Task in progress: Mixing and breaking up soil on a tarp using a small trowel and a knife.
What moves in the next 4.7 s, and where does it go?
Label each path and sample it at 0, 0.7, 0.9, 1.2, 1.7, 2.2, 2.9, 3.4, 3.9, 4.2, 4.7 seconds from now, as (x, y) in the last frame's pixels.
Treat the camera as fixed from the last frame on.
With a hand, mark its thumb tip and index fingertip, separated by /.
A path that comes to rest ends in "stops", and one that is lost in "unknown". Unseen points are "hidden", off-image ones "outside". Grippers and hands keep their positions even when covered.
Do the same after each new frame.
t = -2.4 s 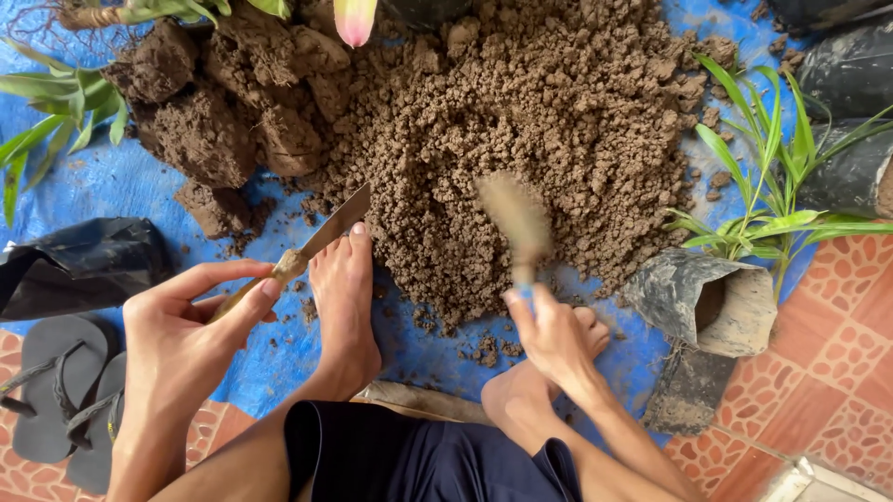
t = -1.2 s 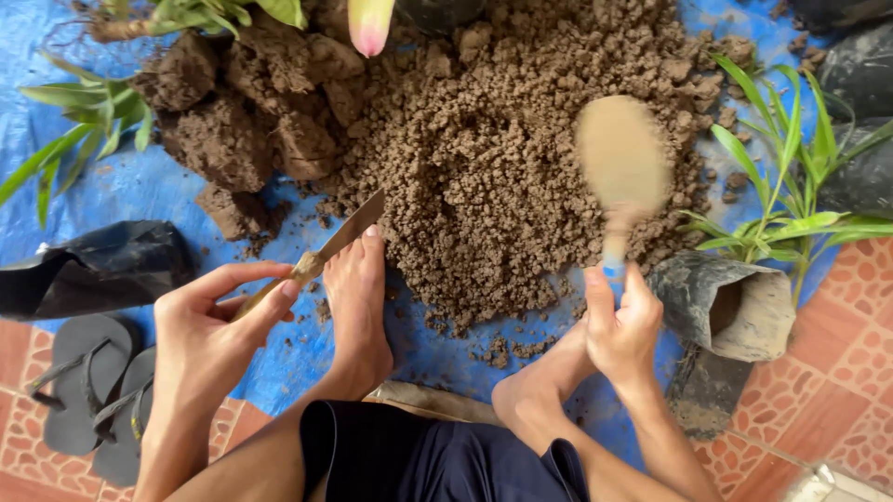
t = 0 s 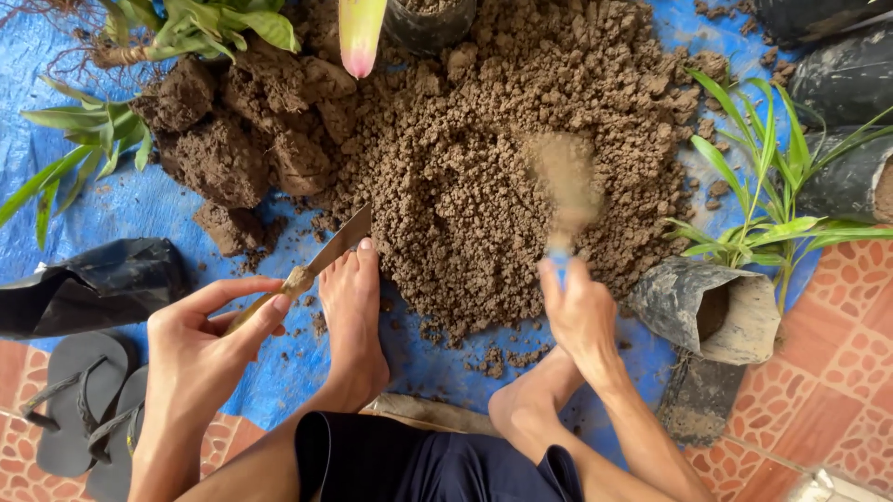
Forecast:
small trowel with blue handle: (567, 209) (540, 262) (504, 234) (539, 252) (600, 282) (514, 246) (524, 230) (604, 281) (541, 285) (547, 284) (561, 352)
right hand: (545, 269)/(555, 287) (558, 290)/(555, 328) (506, 252)/(511, 282) (541, 302)/(547, 325) (540, 317)/(536, 318) (527, 322)/(538, 335) (536, 304)/(552, 310) (568, 318)/(575, 327) (591, 340)/(601, 322) (598, 339)/(615, 326) (597, 319)/(605, 337)

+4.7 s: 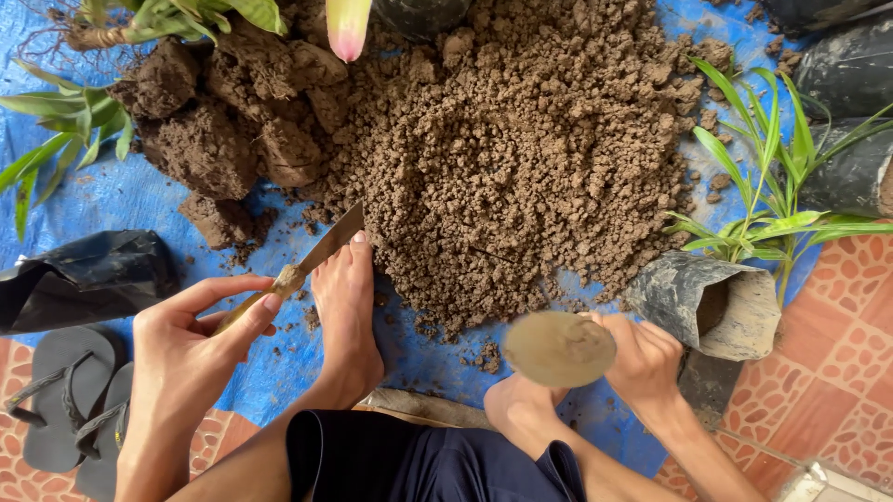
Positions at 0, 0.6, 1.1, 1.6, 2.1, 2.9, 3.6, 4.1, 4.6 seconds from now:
small trowel with blue handle: (561, 349) (561, 248) (530, 248) (564, 326) (527, 262) (576, 258) (570, 303) (495, 262) (613, 246)
right hand: (597, 315)/(605, 333) (594, 300)/(605, 295) (573, 301)/(586, 286) (601, 365)/(601, 344) (541, 300)/(546, 275) (563, 338)/(565, 323) (546, 351)/(555, 347) (512, 330)/(524, 337) (553, 311)/(553, 316)

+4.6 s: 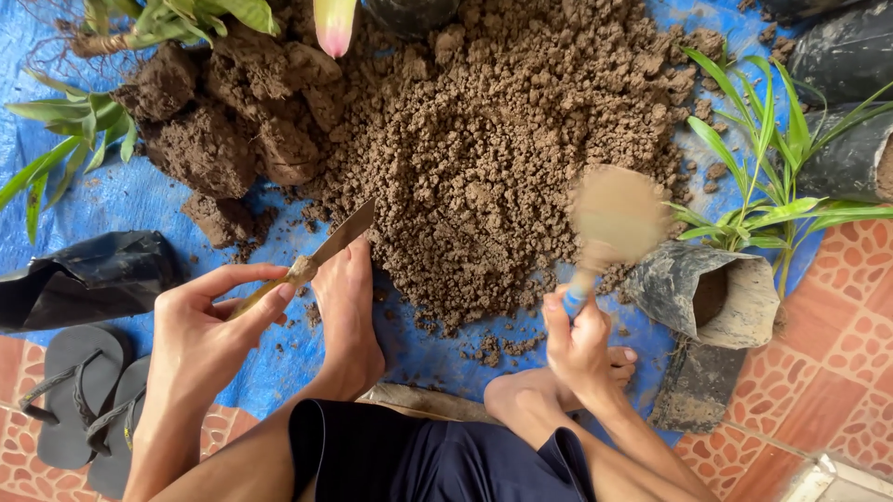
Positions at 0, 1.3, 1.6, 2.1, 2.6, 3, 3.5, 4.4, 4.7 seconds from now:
small trowel with blue handle: (607, 234) (581, 198) (561, 198) (527, 204) (571, 211) (656, 241) (506, 235) (602, 220) (567, 239)
right hand: (549, 300)/(549, 305) (550, 283)/(549, 289) (549, 291)/(551, 307) (530, 282)/(540, 295) (547, 299)/(552, 305) (557, 296)/(559, 310) (526, 311)/(543, 327) (549, 282)/(554, 289) (588, 326)/(590, 291)

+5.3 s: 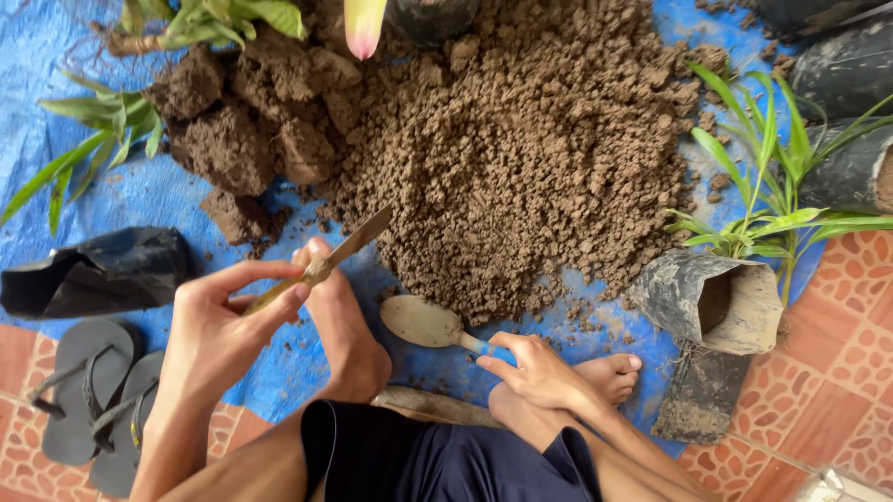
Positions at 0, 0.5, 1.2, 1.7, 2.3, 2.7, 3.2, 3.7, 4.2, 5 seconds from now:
small trowel with blue handle: (440, 328) (451, 319) (503, 275) (441, 302) (519, 246) (535, 223) (525, 239) (521, 253) (508, 255) (497, 231)
knife with wooden handle: (324, 266) (310, 270) (309, 309) (312, 326) (312, 322) (315, 318) (316, 312) (317, 308) (314, 306) (310, 304)
left hand: (301, 294)/(301, 281) (287, 299)/(287, 279) (278, 328)/(293, 318) (282, 344)/(291, 345) (283, 337)/(290, 338) (295, 328)/(305, 330) (294, 326)/(304, 325) (299, 324)/(309, 314) (301, 321)/(311, 315) (295, 316)/(307, 311)
right hand: (485, 361)/(493, 350) (499, 355)/(500, 341) (503, 289)/(504, 303) (502, 329)/(493, 354) (540, 270)/(526, 282) (569, 264)/(541, 281) (553, 277)/(533, 306) (548, 293)/(535, 309) (539, 297)/(529, 313) (526, 278)/(522, 281)

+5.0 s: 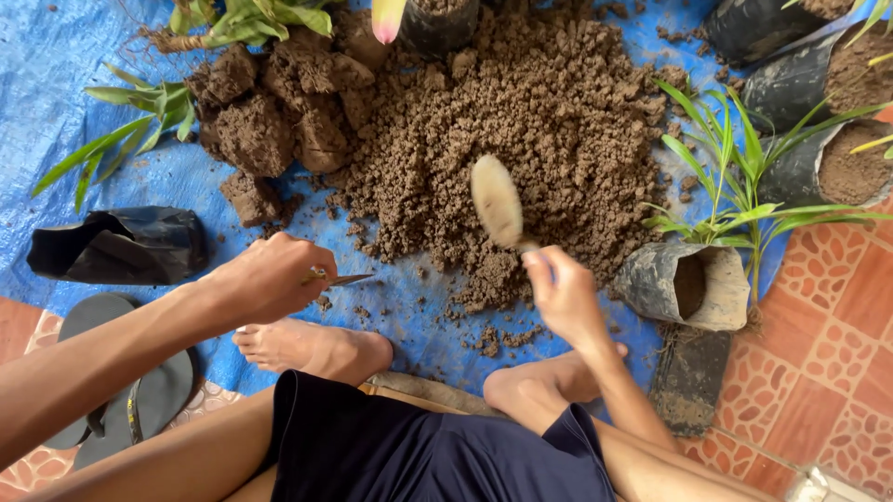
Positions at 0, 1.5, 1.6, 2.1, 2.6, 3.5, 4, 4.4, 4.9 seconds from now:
small trowel with blue handle: (502, 216) (515, 223) (535, 217) (531, 230) (569, 240) (544, 223) (523, 247) (522, 241) (541, 232)
knife with wooden handle: (329, 279) hidden hidden hidden (479, 184) hidden hidden hidden hidden
left hand: (316, 287)/(326, 286) (469, 142)/(465, 127) (455, 153)/(467, 157) (453, 155)/(456, 156) (446, 166)/(454, 167) (463, 159)/(478, 160) (462, 143)/(469, 140) (467, 154)/(481, 150) (467, 174)/(477, 177)
right hand: (528, 256)/(524, 265) (549, 261)/(546, 238) (567, 259)/(562, 239) (570, 271)/(561, 257) (602, 285)/(595, 263) (561, 261)/(560, 256) (549, 282)/(545, 267) (551, 279)/(547, 265) (569, 273)/(563, 261)

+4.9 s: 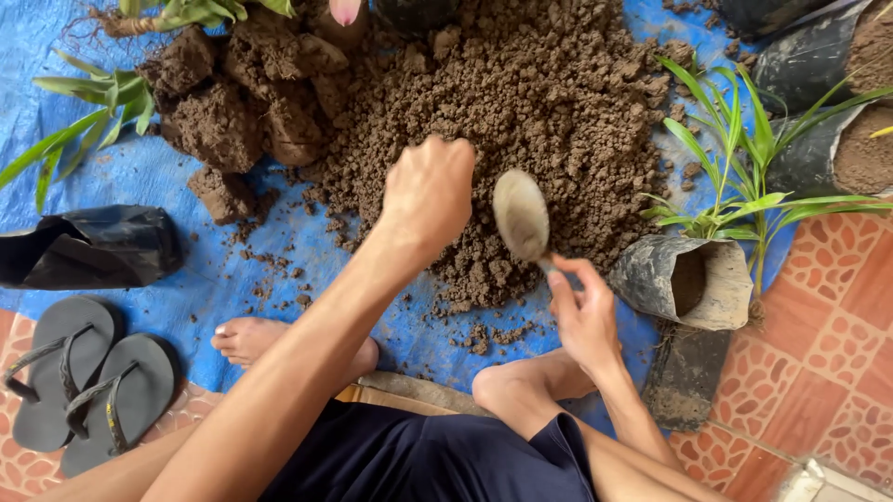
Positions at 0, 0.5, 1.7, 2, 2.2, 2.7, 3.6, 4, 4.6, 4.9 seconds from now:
small trowel with blue handle: (526, 230) (536, 215) (559, 226) (522, 261) (554, 227) (531, 279) (543, 246) (493, 236) (513, 233) (503, 251)
left hand: (441, 174)/(452, 176) (438, 184)/(452, 182) (447, 190)/(462, 187) (447, 176)/(465, 176) (445, 178)/(461, 178) (428, 184)/(444, 183) (449, 236)/(458, 237) (414, 196)/(422, 203) (437, 221)/(437, 227) (427, 200)/(438, 212)
right hand: (556, 274)/(549, 260) (556, 262)/(551, 251) (578, 274)/(574, 263) (552, 307)/(549, 291) (567, 279)/(568, 265) (555, 318)/(555, 301) (575, 288)/(574, 273) (523, 267)/(523, 253) (540, 270)/(540, 256) (526, 279)/(527, 269)

